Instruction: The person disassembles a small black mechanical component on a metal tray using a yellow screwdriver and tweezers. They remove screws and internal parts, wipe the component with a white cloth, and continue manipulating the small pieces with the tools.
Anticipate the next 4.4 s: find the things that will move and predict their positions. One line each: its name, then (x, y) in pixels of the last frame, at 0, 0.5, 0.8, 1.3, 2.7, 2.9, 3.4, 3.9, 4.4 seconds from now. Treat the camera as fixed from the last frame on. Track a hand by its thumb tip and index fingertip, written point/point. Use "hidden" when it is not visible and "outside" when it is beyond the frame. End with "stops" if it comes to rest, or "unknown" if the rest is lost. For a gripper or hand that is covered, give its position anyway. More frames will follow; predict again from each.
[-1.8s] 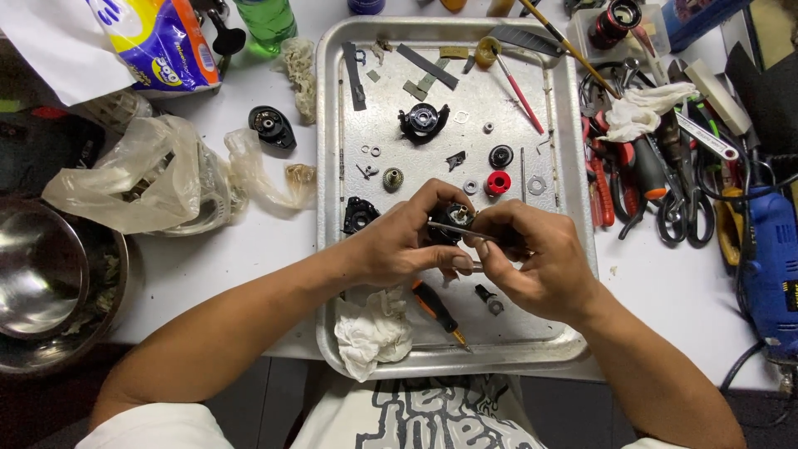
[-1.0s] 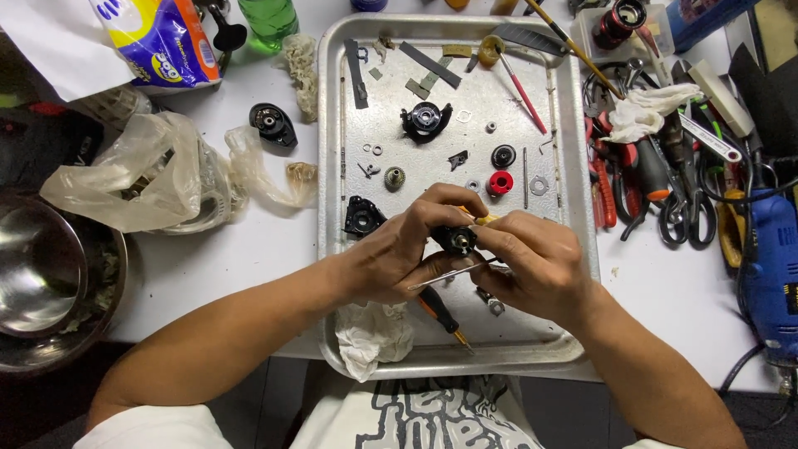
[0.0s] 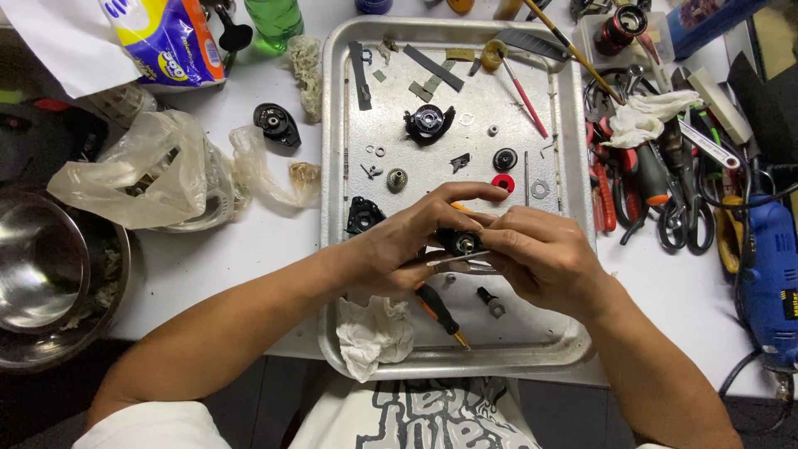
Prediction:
black reel body housing: (459, 241) (462, 235) (464, 234) (471, 243) (381, 115) (388, 119) stops
thin metal pick tool: (461, 258) (482, 267) (486, 272) (543, 213) (566, 173) (565, 173) (523, 223) (506, 246) (500, 235)
brass pinion gear shaft: (466, 243) (477, 238) (483, 239) (528, 218) (526, 190) (523, 193) (489, 225) (486, 238) (479, 236)
left hand: (471, 261)/(484, 227) (475, 254)/(491, 224) (472, 251)/(487, 221) (472, 261)/(492, 233) (374, 134)/(377, 111) (378, 139)/(376, 117) (470, 235)/(468, 212) (471, 246)/(479, 236) (470, 243)/(483, 229)
right hand: (482, 245)/(472, 245) (491, 240)/(481, 237) (491, 241)/(489, 239) (548, 223)/(553, 206) (540, 185)/(543, 178) (537, 189)/(538, 180) (502, 226)/(506, 217) (499, 248)/(495, 226) (484, 245)/(487, 221)

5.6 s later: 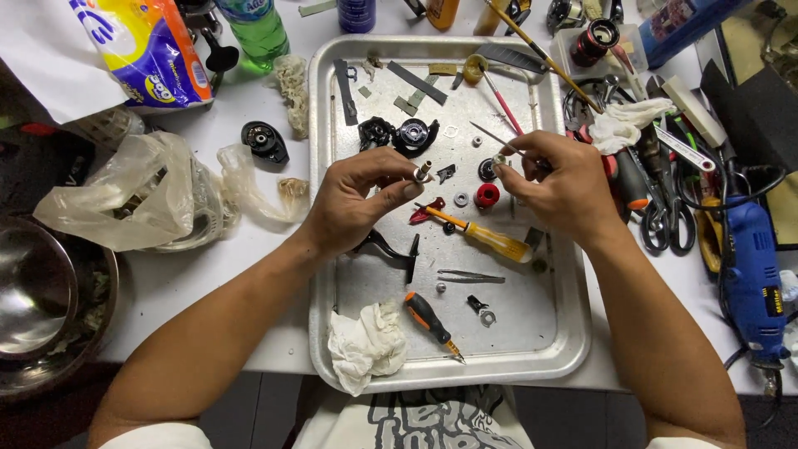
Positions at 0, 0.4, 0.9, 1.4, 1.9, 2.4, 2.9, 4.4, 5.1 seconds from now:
thin metal pick tool: (496, 138) (465, 131) (501, 103) (475, 196) (479, 195) (503, 106) (462, 142) (460, 220) (483, 212)
brass pinion gear shaft: (421, 172) (419, 174) (432, 185) (449, 215) (449, 217) (436, 186) (439, 193) (456, 227) (458, 236)
small metal sleeve: (499, 160) (471, 150) stops
left hand: (418, 188)/(426, 176) (416, 186)/(426, 174) (424, 200)/(434, 189) (441, 225)/(446, 219) (436, 224)/(442, 220) (426, 197)/(434, 190) (430, 202)/(437, 195) (444, 230)/(443, 225) (445, 245)/(451, 235)
right hand: (498, 164)/(506, 153) (469, 155)/(477, 139) (497, 137)/(500, 127) (455, 218)/(452, 199) (461, 213)/(461, 201) (505, 144)/(506, 131) (484, 154)/(474, 137) (456, 238)/(452, 221) (465, 243)/(460, 233)

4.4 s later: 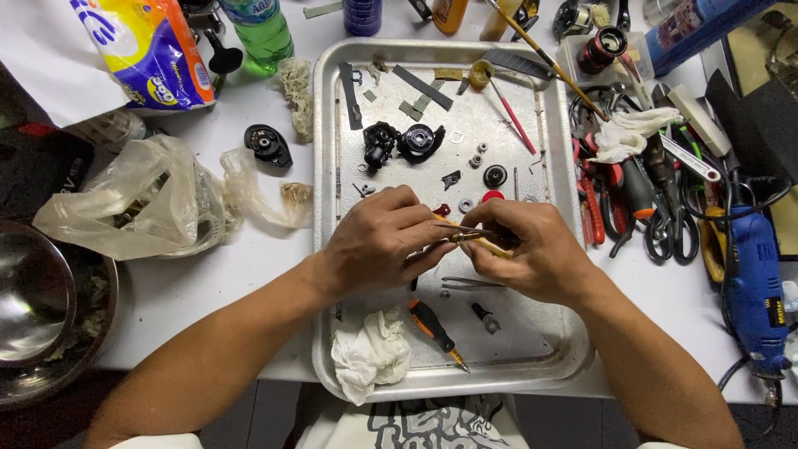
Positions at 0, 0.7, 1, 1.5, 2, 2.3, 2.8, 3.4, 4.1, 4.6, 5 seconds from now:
thin metal pick tool: (468, 229) (491, 223) (492, 221) (502, 223) (475, 260) (472, 265) (469, 264) (512, 236) (566, 194) (565, 193) (537, 205)
brass pinion gear shaft: (464, 237) (466, 247) (464, 252) (462, 254) (471, 248) (468, 247) (470, 249) (462, 236) (461, 234) (459, 241) (488, 303)
small ball bearing: hidden (478, 243) (477, 250) (477, 250) hidden hidden hidden (497, 237) (525, 243) (524, 248) (504, 247)
left hand: (451, 240)/(450, 235) (454, 256)/(459, 247) (454, 265)/(456, 256) (449, 264)/(454, 254) (456, 249)/(465, 244) (457, 251)/(460, 245) (457, 252)/(465, 245) (447, 238)/(458, 235) (443, 231)/(455, 236) (443, 237)/(453, 243) (470, 303)/(468, 294)
right hand: (464, 248)/(460, 230) (473, 254)/(467, 243) (471, 258)/(465, 247) (475, 265)/(472, 247) (466, 250)/(463, 235) (472, 252)/(465, 239) (471, 256)/(464, 238) (498, 243)/(497, 228) (533, 247)/(517, 233) (531, 258)/(514, 241) (509, 254)/(497, 236)

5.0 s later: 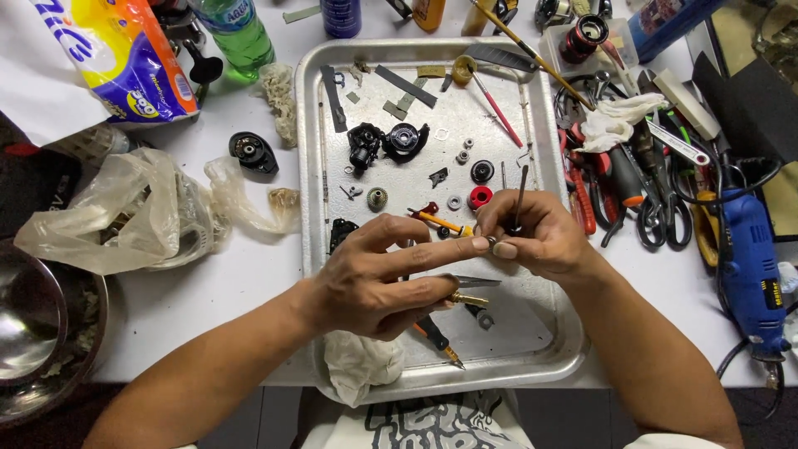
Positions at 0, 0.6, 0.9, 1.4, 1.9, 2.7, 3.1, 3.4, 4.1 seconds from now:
thin metal pick tool: (520, 198) (512, 201) (510, 206) (478, 135) (481, 135) (481, 102) (486, 111) (520, 185) (485, 297)
brass pinion gear shaft: (469, 299) (467, 300) (457, 276) (427, 191) (438, 204) (474, 123) (472, 135) (476, 146) (476, 146)
small ball bearing: (491, 242) (483, 243) (480, 234) (490, 152) (487, 152) stops
crumpled white cloth: (363, 363) (363, 363) (363, 363) (363, 363) (363, 363) (363, 363) (363, 363) (363, 363) (398, 361)
left hand: (451, 300)/(452, 291) (447, 297)/(452, 288) (438, 277)/(442, 271) (413, 200)/(421, 198) (423, 210)/(428, 206) (434, 222)/(428, 188) (436, 272)/(428, 258) (400, 387)/(402, 323) (398, 331)/(415, 321)
right hand: (494, 249)/(483, 231) (486, 244)/(477, 228) (482, 241)/(475, 224) (495, 159)/(503, 140) (488, 174)/(483, 166) (488, 127)/(487, 122) (492, 143)/(494, 136) (541, 215)/(528, 204) (517, 318)/(524, 312)

